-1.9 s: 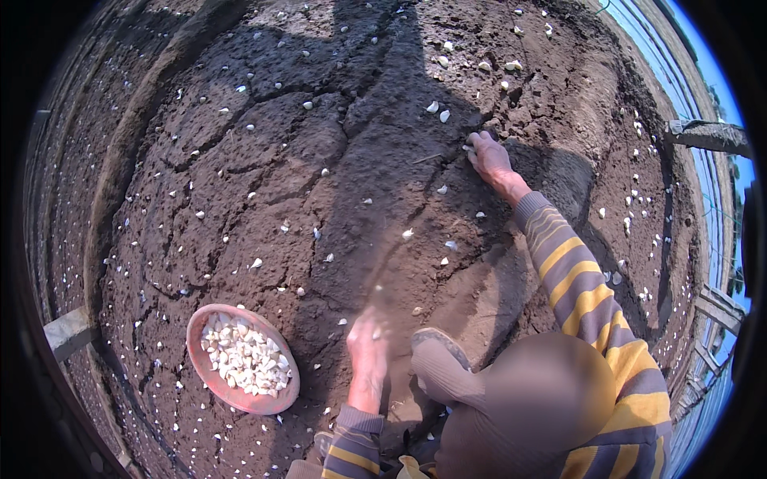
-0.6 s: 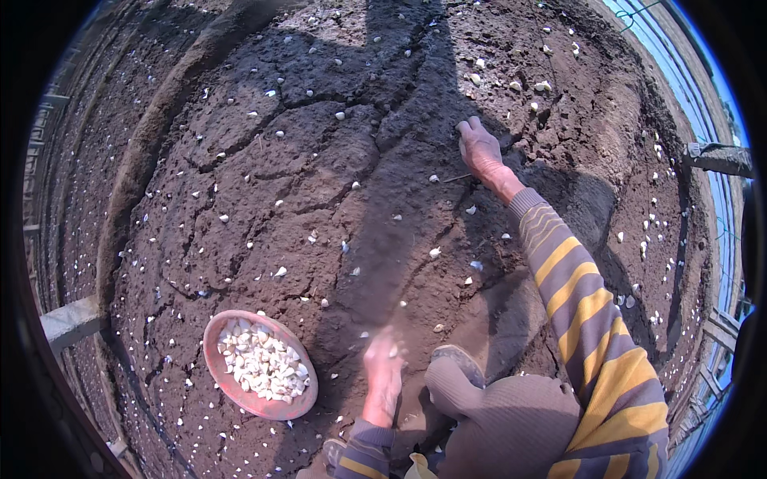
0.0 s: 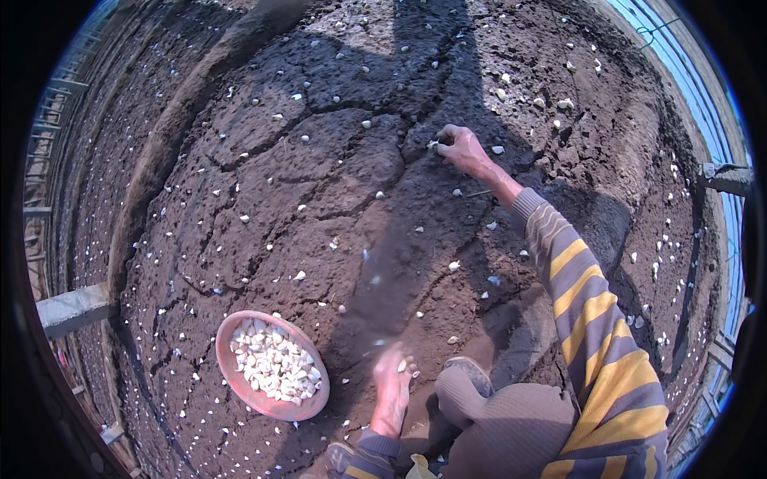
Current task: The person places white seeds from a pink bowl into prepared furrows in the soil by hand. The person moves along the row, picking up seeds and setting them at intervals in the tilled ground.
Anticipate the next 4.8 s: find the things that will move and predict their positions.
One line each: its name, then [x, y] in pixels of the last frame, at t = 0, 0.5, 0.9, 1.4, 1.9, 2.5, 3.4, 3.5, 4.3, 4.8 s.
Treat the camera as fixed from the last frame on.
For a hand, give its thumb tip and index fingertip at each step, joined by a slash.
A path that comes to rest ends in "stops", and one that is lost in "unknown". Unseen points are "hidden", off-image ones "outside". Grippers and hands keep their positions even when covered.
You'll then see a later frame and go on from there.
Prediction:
pink bowl of garlic cloves: [272, 365] [272, 365] [272, 365] [272, 365] [272, 365] [272, 365] [272, 365] [272, 365] [324, 239] [359, 224]
white garlic clove: [433, 145] [418, 152] stops
white garlic clove: [497, 150] [497, 150] [523, 178] [551, 213] stops
white garlic clove: [401, 365] [402, 363] [407, 364] [419, 355] [433, 327] [476, 253] hidden hidden hidden hidden
left hand: [400, 350]/[402, 343] [399, 348]/[401, 341] [406, 348]/[406, 340] [416, 339]/[420, 332] [415, 316]/[429, 305] [413, 311]/[426, 300] [257, 412]/[263, 413] [263, 413]/[273, 414] [313, 294]/[317, 283] [351, 290]/[366, 290]
right hand: [439, 145]/[441, 138] [420, 151]/[421, 143] [504, 153]/[506, 148] [553, 215]/[556, 207] [529, 225]/[530, 222] [478, 258]/[480, 250] [552, 180]/[554, 174] [558, 183]/[560, 176] [658, 267]/[658, 261] [624, 229]/[624, 222]

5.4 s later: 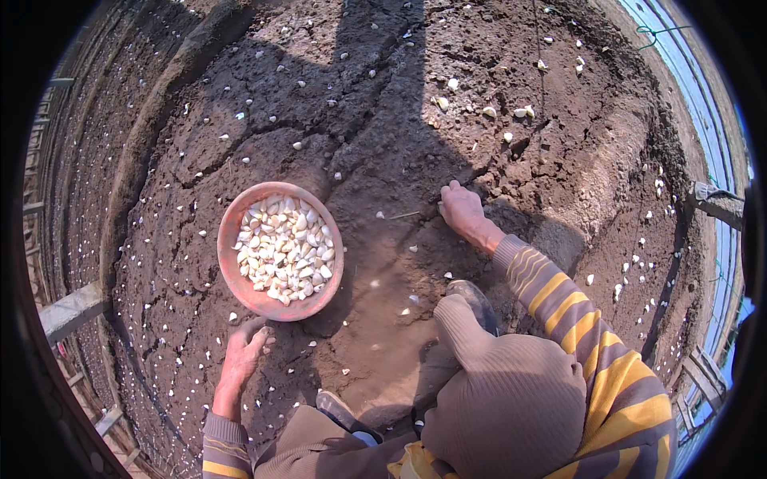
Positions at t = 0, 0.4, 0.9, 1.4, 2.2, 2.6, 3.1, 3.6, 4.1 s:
white garlic clove: [521, 113] [521, 113] [521, 113] [521, 113] [521, 113] [522, 111] [515, 87] [503, 56] [391, 125]
left hand: [264, 330]/[263, 321] [260, 354]/[259, 348] [272, 334]/[270, 326] [346, 280]/[325, 251] [343, 284]/[327, 254] [337, 288]/[315, 258] [375, 368]/[361, 353] [461, 288]/[453, 271] [481, 277]/[476, 265]
right hand: [443, 205]/[447, 201] [459, 216]/[456, 213] [449, 217]/[449, 210] [624, 246]/[625, 246] [582, 149]/[593, 153] [522, 116]/[520, 112] [517, 121]/[516, 117] [498, 65]/[498, 64] [392, 125]/[395, 117]

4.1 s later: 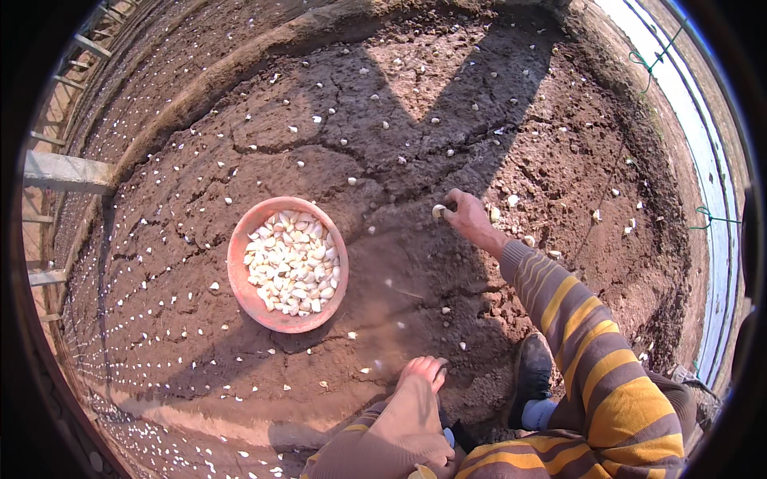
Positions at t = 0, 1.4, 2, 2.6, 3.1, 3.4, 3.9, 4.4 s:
white garlic clove: [437, 212] [420, 209] stops
white garlic clove: [495, 214] [468, 192] stops
white garlic clove: [513, 200] [513, 200] [516, 190] [519, 180] [510, 168] [510, 177] stops
white garlic clove: [529, 241] [529, 241] [529, 241] [529, 241] [529, 241] [529, 241] [485, 247] [437, 254]
right hand: [438, 210]/[445, 203] [470, 193]/[474, 190] [508, 195]/[510, 194] [515, 179]/[517, 174] [507, 175]/[507, 177] [514, 192]/[519, 192] [527, 241]/[527, 234] [440, 256]/[443, 251]

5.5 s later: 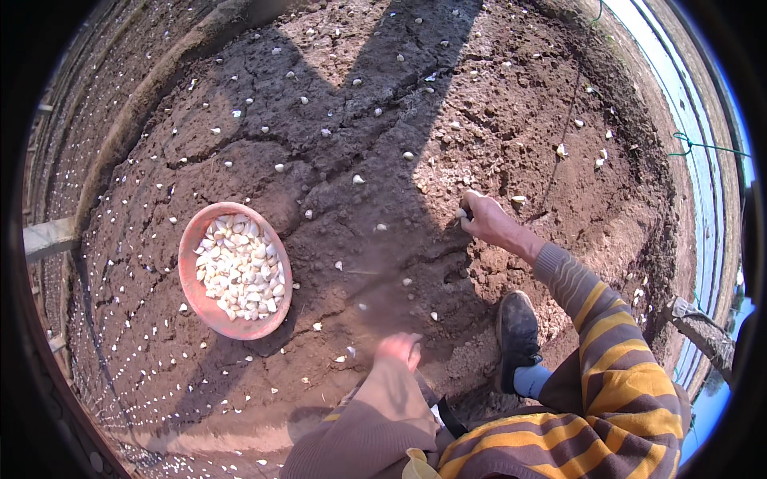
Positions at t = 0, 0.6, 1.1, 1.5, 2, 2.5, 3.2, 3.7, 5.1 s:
pink bowl of garlic cloves: [235, 271] [235, 271] [235, 271] [235, 271] [235, 271] [235, 271] [278, 274] [297, 269] [299, 270]
left hand: [418, 348]/[419, 337] [416, 348]/[418, 337] [415, 349]/[417, 338] [414, 347]/[416, 337] [410, 345]/[409, 333] [255, 322]/[276, 308] [295, 333]/[295, 323] [289, 342]/[277, 336] [365, 289]/[357, 276]
right hand: [461, 217]/[468, 212] [439, 212]/[441, 203] [435, 206]/[434, 202] [508, 190]/[509, 188] [467, 253]/[467, 242] [488, 289]/[483, 283] [474, 276]/[472, 270] [345, 255]/[340, 247] [454, 265]/[460, 254]

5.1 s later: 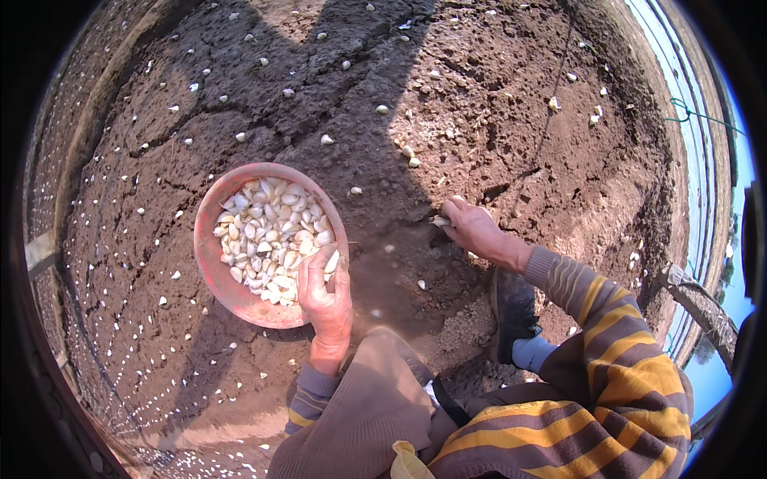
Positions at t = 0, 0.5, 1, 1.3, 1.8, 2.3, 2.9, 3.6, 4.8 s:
long white garlic clove: [332, 261] [351, 268] [355, 267] [366, 276] [393, 272] [407, 263] [408, 238] hidden hidden
left hand: [343, 262]/[332, 248] [360, 268]/[351, 255] [364, 268]/[355, 254] [375, 276]/[367, 263] [394, 276]/[395, 263] [404, 270]/[405, 255] [398, 247]/[401, 235] [312, 249]/[278, 228] [349, 241]/[355, 227]
right hand: [442, 227]/[448, 216] [449, 220]/[451, 213] [445, 222]/[444, 216] [416, 174]/[419, 161] [466, 130]/[468, 124] [469, 129]/[469, 120] [430, 222]/[427, 211] [521, 224]/[519, 222] [483, 227]/[483, 218]

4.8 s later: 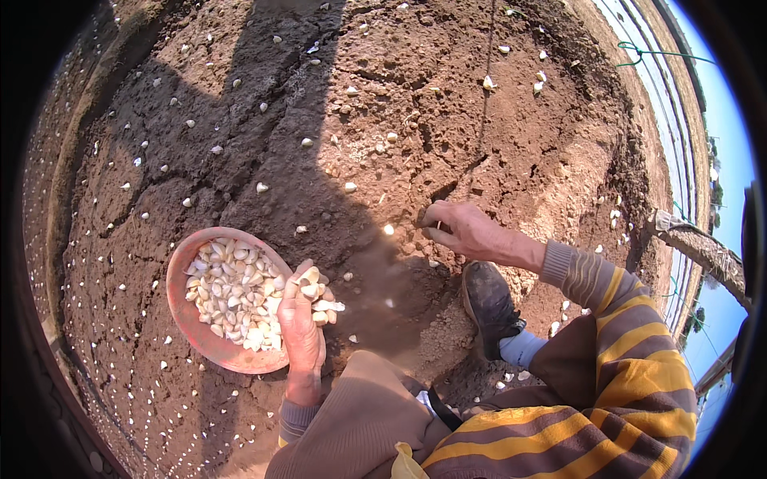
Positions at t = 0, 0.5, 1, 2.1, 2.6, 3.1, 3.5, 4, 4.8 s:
handful of garlic cloves: [319, 299] [391, 303] [386, 304] [358, 303] [361, 300] [356, 271] [332, 277] [345, 245] [427, 156]
dark soil clod: hidden hidden hidden hidden [385, 243] [597, 105] hidden hidden hidden
left hand: [302, 283]/[307, 267] [381, 283]/[391, 272] [380, 288]/[388, 278] [341, 291]/[350, 278] [346, 293]/[350, 273] [347, 258]/[349, 236] [323, 266]/[323, 240] [346, 223]/[343, 201] [416, 137]/[412, 135]
right hand: [437, 235]/[436, 225] [433, 220]/[436, 213] [450, 187]/[440, 173] [387, 257]/[383, 251] [386, 250]/[381, 238] [584, 92]/[576, 90] [566, 133]/[560, 134] [455, 81]/[453, 78] [406, 67]/[407, 66]

